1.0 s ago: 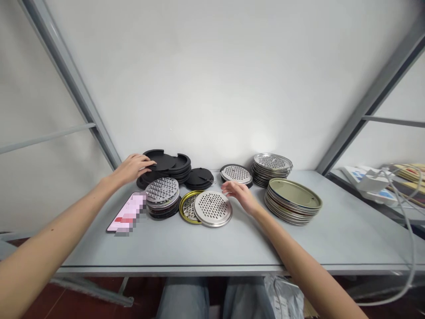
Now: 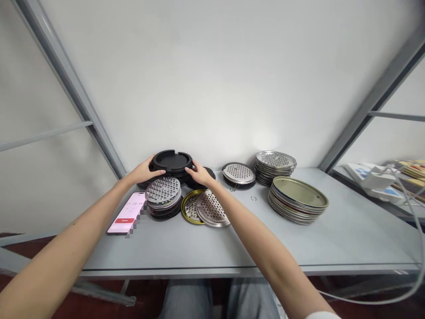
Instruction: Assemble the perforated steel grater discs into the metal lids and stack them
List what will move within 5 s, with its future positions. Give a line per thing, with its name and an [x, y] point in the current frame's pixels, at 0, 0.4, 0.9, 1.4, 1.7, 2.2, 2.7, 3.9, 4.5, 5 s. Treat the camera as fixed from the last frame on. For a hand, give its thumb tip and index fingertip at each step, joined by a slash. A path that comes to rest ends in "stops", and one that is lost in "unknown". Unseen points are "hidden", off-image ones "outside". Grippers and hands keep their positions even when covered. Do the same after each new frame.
silver lid with perforated disc: [212, 209] [212, 209] [212, 209] [219, 209] [217, 209] [216, 196] [224, 179] [216, 190] [213, 188] [255, 155]
gold metal lid: [190, 207] [190, 207] [190, 207] [190, 207] [190, 207] [190, 207] [190, 207] [190, 207] [190, 207] [207, 208]
perforated steel grater disc: [191, 207] [191, 207] [191, 207] [191, 207] [191, 207] [191, 207] [191, 207] [191, 207] [191, 207] [205, 207]
left hand: [166, 171]/[163, 156] [168, 168]/[166, 155] [164, 158]/[157, 150] [221, 227]/[218, 192] [218, 230]/[212, 193] [214, 206]/[210, 191] [203, 195]/[197, 178] [210, 203]/[198, 182] [209, 200]/[195, 179] [208, 202]/[209, 196]

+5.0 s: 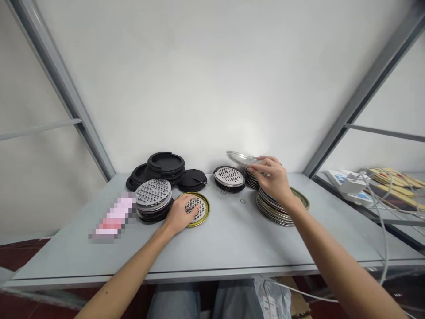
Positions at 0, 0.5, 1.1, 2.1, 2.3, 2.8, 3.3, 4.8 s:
silver lid with perforated disc: [244, 159] [261, 162] stops
gold metal lid: [195, 210] [193, 209] [195, 208] [205, 210] [206, 210] [205, 210] [210, 218] [208, 217]
perforated steel grater disc: [196, 209] [194, 208] [196, 207] [205, 209] [206, 209] [204, 209] [209, 217] [207, 216]
left hand: [198, 205]/[199, 199] [198, 205]/[200, 202] [202, 215]/[196, 191] [205, 232]/[200, 197] [204, 230]/[200, 196] [203, 226]/[197, 194] [204, 234]/[206, 203] [207, 236]/[206, 202]
right hand: [251, 168]/[246, 169] [255, 166]/[255, 167] [210, 205]/[204, 195] [232, 201]/[230, 199] [230, 202]/[221, 194] [228, 201]/[226, 199] [228, 202]/[230, 199] [223, 200]/[219, 201]

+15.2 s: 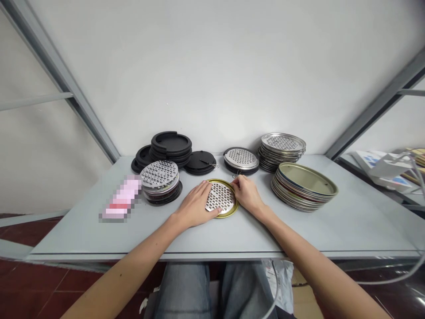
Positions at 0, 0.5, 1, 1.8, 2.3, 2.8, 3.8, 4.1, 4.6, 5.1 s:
gold metal lid: [219, 198] [219, 198] [221, 199] [225, 198] [226, 198] [226, 200] [229, 201] stops
perforated steel grater disc: [219, 198] [218, 198] [218, 199] [220, 197] [220, 195] [227, 183] [220, 190] [217, 191] [163, 158] [161, 169]
left hand: [220, 210]/[213, 183] [220, 212]/[213, 183] [223, 218]/[216, 183] [222, 219]/[216, 182] [220, 216]/[211, 179] [219, 208]/[209, 175] [225, 213]/[215, 171] [225, 213]/[212, 172] [177, 170]/[157, 143] [175, 176]/[154, 150]
right hand: [234, 183]/[234, 186] [238, 181]/[237, 182] [230, 188]/[224, 187] [229, 184]/[225, 185] [231, 184]/[229, 178] [241, 171]/[240, 168] [231, 176]/[230, 172] [241, 169]/[241, 174] [250, 165]/[248, 169] [242, 169]/[238, 173]

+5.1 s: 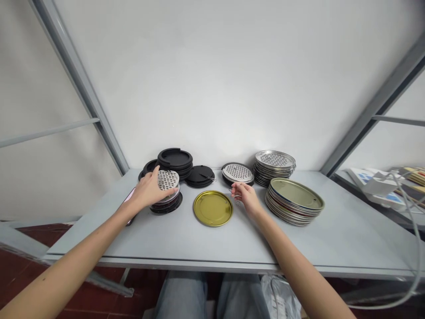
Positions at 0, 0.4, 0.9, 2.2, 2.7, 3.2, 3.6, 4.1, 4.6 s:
gold metal lid: [213, 208] [213, 208] [214, 206] [294, 186] [290, 190] [298, 194] stops
left hand: [177, 188]/[160, 165] [177, 188]/[162, 166] [213, 227]/[218, 220] [195, 207]/[199, 197] [197, 208]/[203, 208] [203, 212]/[208, 206] [205, 216]/[209, 207] [207, 217]/[211, 211] [207, 200]/[211, 187]
right hand: [236, 183]/[233, 187] [235, 183]/[231, 187] [230, 195]/[222, 191] [297, 196]/[291, 191] [292, 197]/[287, 193] [254, 171]/[252, 166] [230, 186]/[234, 172] [233, 183]/[233, 173] [239, 180]/[237, 169]

